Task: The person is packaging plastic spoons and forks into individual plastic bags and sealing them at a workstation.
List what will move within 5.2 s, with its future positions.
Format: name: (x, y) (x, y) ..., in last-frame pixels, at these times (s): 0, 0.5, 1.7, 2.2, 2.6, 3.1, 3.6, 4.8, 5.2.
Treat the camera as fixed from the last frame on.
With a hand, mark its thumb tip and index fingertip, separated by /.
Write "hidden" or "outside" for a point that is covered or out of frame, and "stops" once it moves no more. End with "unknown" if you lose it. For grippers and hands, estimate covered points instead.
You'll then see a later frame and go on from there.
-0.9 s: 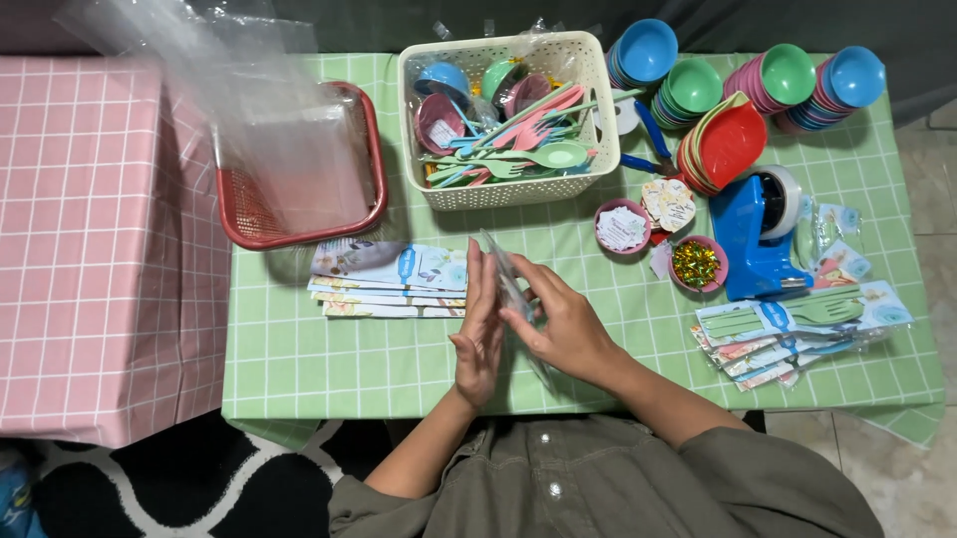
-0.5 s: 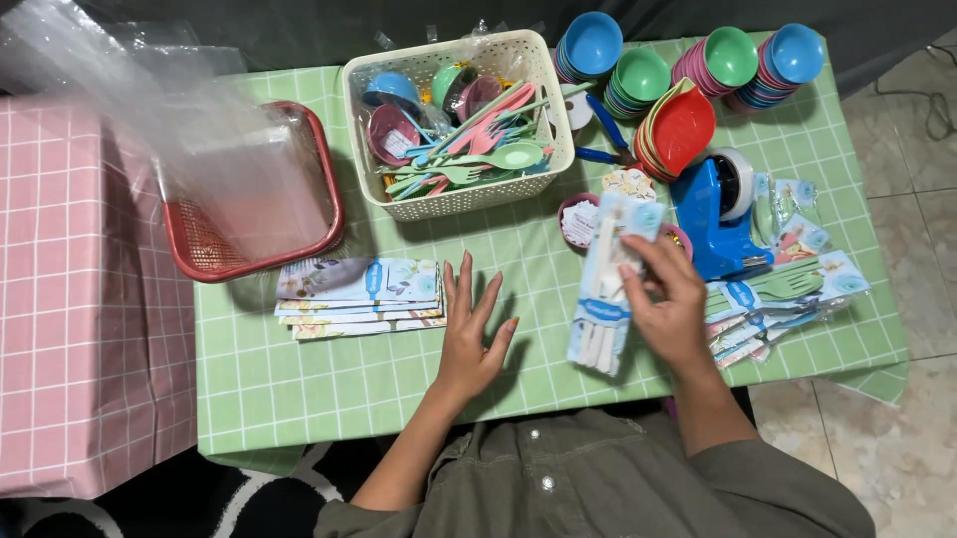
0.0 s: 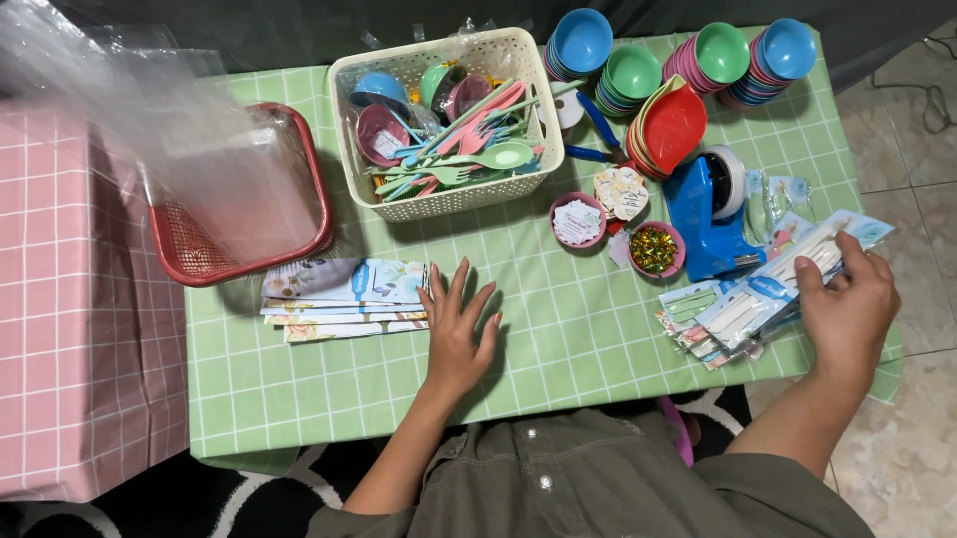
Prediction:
packaged white cutlery set: (787, 281) (761, 284) stops
clear plastic bag: hidden hidden (159, 163) (277, 239) (539, 296) (550, 302) (540, 306) (503, 313) (516, 323)
floral backing card with blue label: (348, 279) (348, 279) (348, 279) (348, 279) (348, 279) (348, 279) (344, 289) (385, 294) (411, 290)
left hand: (495, 316)/(497, 288) (503, 321)/(500, 296) (181, 190)/(176, 191) (306, 252)/(305, 245) (507, 328)/(504, 315) (383, 301)/(377, 263) (374, 284)/(386, 276) (406, 328)/(405, 265) (427, 322)/(431, 262)
right hand: (804, 261)/(842, 232) (791, 245)/(836, 220) (528, 260)/(521, 249) (531, 261)/(519, 255) (542, 249)/(540, 219) (543, 246)/(575, 186) (540, 245)/(530, 241) (488, 240)/(470, 248) (479, 270)/(466, 260)

